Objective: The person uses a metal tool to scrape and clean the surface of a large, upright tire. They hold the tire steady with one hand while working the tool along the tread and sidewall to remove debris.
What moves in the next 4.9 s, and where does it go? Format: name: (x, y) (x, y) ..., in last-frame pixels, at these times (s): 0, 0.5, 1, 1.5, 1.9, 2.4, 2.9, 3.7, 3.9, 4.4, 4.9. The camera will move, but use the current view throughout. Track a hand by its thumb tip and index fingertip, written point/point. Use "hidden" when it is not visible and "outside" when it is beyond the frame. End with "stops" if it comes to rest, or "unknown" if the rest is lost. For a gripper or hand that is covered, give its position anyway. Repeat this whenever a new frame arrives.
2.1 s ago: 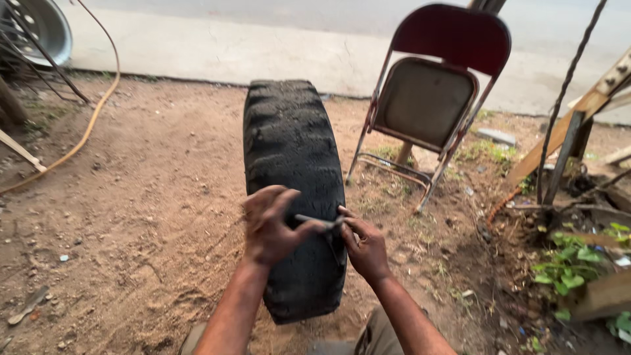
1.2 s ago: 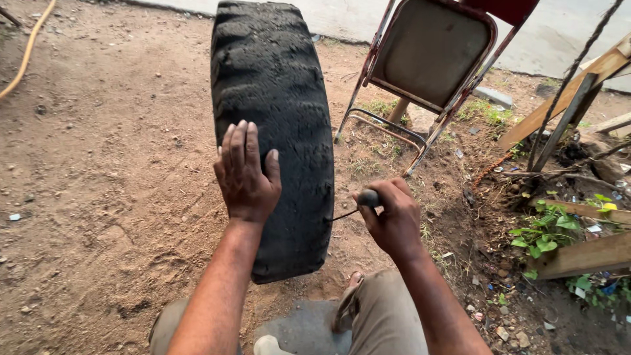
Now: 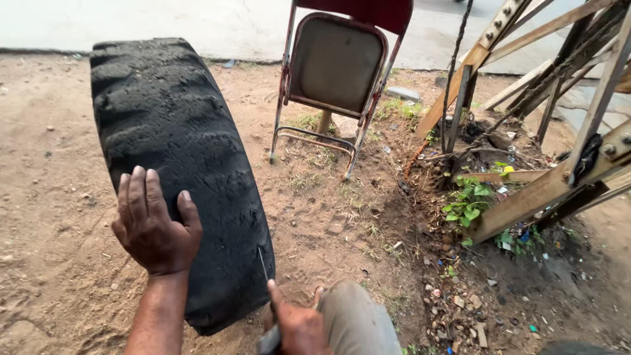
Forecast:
large worn black tire: (185, 177) (180, 178) (174, 176) (170, 178) (181, 176) (177, 176) (174, 181) (182, 173) stops
screwdriver with dark handle: (269, 306) (249, 297) (281, 295) (246, 234) (209, 291) (334, 272) (282, 290) (305, 274) (272, 292) (280, 285) (204, 301)
left hand: (182, 191)/(152, 172) (181, 190)/(146, 170) (180, 190)/(147, 170) (179, 191)/(145, 169) (177, 195)/(132, 170) (160, 194)/(121, 174) (155, 199)/(117, 179) (161, 197)/(124, 178) (163, 196)/(124, 179) (166, 196)/(125, 176) (167, 196)/(133, 178)
right hand: (264, 316)/(270, 279) (234, 321)/(262, 273) (276, 310)/(274, 276) (262, 253)/(262, 242) (231, 268)/(236, 266) (307, 278)/(302, 263) (274, 301)/(274, 277) (291, 282)/(287, 268) (274, 298)/(274, 276) (273, 293)/(274, 271) (230, 293)/(236, 294)

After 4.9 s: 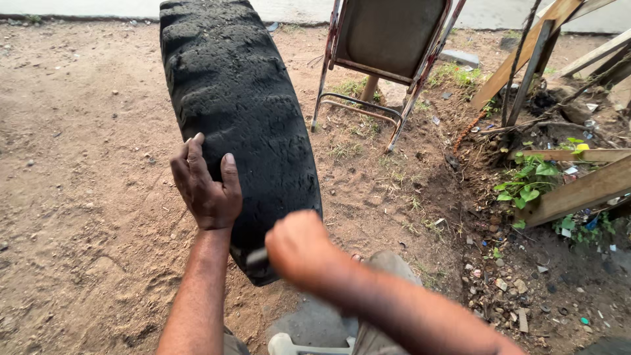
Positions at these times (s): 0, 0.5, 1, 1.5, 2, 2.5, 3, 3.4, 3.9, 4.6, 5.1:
large worn black tire: (243, 133) (239, 139) (248, 139) (250, 148) (240, 133) (240, 132) (239, 138) (237, 136) (235, 140) stops
screwdriver with dark handle: (259, 256) (316, 164) (258, 258) (274, 194) (251, 199) (280, 178) (341, 252) (343, 226) (292, 169) (335, 178) (342, 180)
left hand: (229, 155)/(199, 136) (223, 162)/(195, 143) (233, 171)/(206, 150) (236, 180)/(208, 159) (220, 157)/(193, 136) (215, 155)/(191, 134) (214, 154)/(188, 134) (215, 154)/(187, 134) (215, 156)/(187, 135) (215, 159)/(186, 138) (206, 155)/(177, 133)
right hand: (283, 252)/(288, 253) (317, 187)/(326, 183) (281, 249)/(284, 248) (270, 215)/(299, 192) (253, 192)/(257, 182) (261, 176)/(282, 164) (335, 247)/(343, 240) (337, 232)/(332, 225) (313, 189)/(328, 189) (330, 189)/(336, 186) (341, 200)/(341, 200)

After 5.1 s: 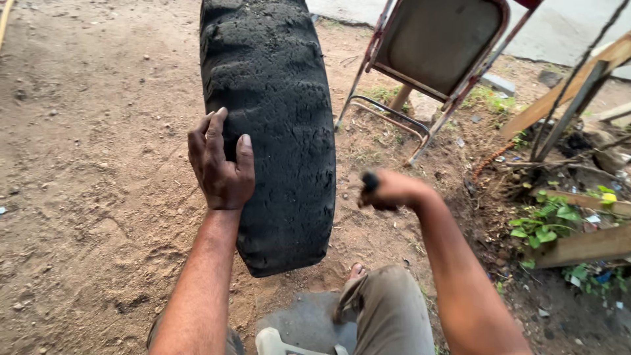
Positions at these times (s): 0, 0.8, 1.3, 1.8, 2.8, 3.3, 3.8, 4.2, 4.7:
screwdriver with dark handle: (369, 184) (346, 265) (364, 249) (293, 249) (298, 229) (303, 226) (284, 247) (299, 243) (315, 246)
left hand: (244, 137)/(221, 111) (246, 139)/(223, 113) (249, 137)/(224, 111) (259, 141)/(234, 114) (299, 236)/(297, 230) (306, 232)/(303, 224) (292, 252)/(288, 247) (305, 245)/(298, 236) (316, 251)/(307, 241)
right hand: (364, 204)/(364, 204) (339, 269)/(344, 255) (354, 254)/(348, 237) (305, 259)/(314, 239) (310, 242)/(339, 199) (312, 251)/(343, 205) (306, 242)/(342, 209) stops

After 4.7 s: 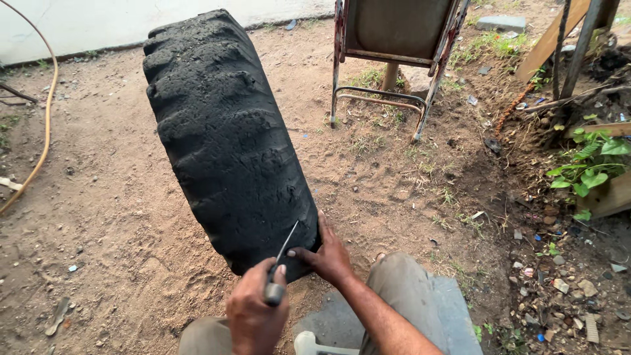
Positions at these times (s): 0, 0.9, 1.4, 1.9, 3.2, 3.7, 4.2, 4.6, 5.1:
large worn black tire: (232, 146) (235, 149) (233, 155) (224, 163) (223, 157) (225, 153) (226, 161) (226, 168) (225, 168)
screwdriver with dark handle: (278, 264) (300, 271) (308, 267) (251, 255) (268, 268) (297, 277) (275, 261) (274, 271) (280, 282)
left hand: (279, 269)/(271, 261) (301, 273)/(290, 264) (312, 279)/(301, 261) (258, 257)/(259, 255) (268, 270)/(265, 263) (295, 286)/(286, 265) (274, 265)/(272, 265) (274, 272)/(270, 267) (279, 284)/(275, 275)
right hand: (289, 254)/(325, 211) (290, 253)/(324, 211) (287, 253)/(324, 210) (283, 256)/(320, 219) (285, 257)/(320, 218) (286, 256)/(320, 216) (290, 258)/(317, 223) stops

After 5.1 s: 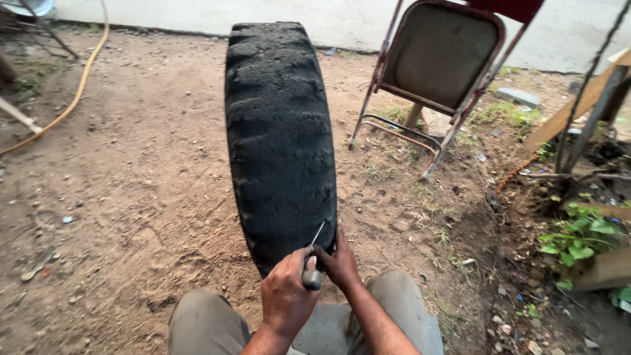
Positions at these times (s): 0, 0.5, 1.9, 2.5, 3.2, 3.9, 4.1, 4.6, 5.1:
large worn black tire: (281, 146) (279, 146) (279, 136) (280, 138) (277, 142) (277, 142) (277, 142) (276, 139) (298, 142)
screwdriver with dark handle: (313, 256) (300, 258) (302, 219) (296, 218) (278, 267) (319, 261) (338, 261) (380, 243) (377, 208)
left hand: (312, 257)/(309, 250) (307, 264)/(307, 257) (301, 226)/(300, 222) (295, 224)/(297, 216) (283, 285)/(272, 255) (313, 298)/(308, 254) (274, 240)/(268, 222) (263, 186)/(229, 165) (248, 214)/(264, 218)
right hand: (311, 245)/(339, 220) (307, 248)/(341, 220) (312, 242)/(340, 219) (339, 208)/(336, 205) (321, 266)/(320, 249) (321, 282)/(328, 255) (332, 269)/(336, 253) (366, 246)/(377, 225) (343, 191)/(340, 188)

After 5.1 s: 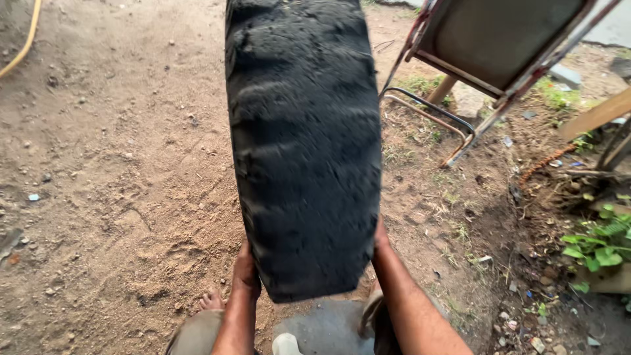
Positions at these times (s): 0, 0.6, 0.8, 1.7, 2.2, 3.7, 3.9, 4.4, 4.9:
large worn black tire: (306, 143) (311, 156) (323, 150) (317, 197) (321, 192) (311, 167) (311, 169) (319, 183) (318, 172)
screwdriver with dark handle: (406, 239) (406, 188) (406, 174) (361, 327) (314, 352) (410, 324) (408, 329) (386, 328) (362, 313)
left hand: (245, 231)/(262, 229) (211, 198)/(251, 185) (240, 187)/(226, 159) (254, 253)/(240, 219) (259, 255)/(240, 221) (243, 197)/(234, 186) (242, 196)/(234, 189) (294, 215)/(252, 184) (289, 200)/(247, 175)
right hand: (356, 202)/(351, 197) (369, 177)/(357, 172) (392, 175)/(386, 170) (359, 349)/(361, 320) outside/(323, 332) (404, 336)/(402, 305) (394, 333)/(394, 306) (379, 345)/(380, 306) (348, 322)/(358, 285)

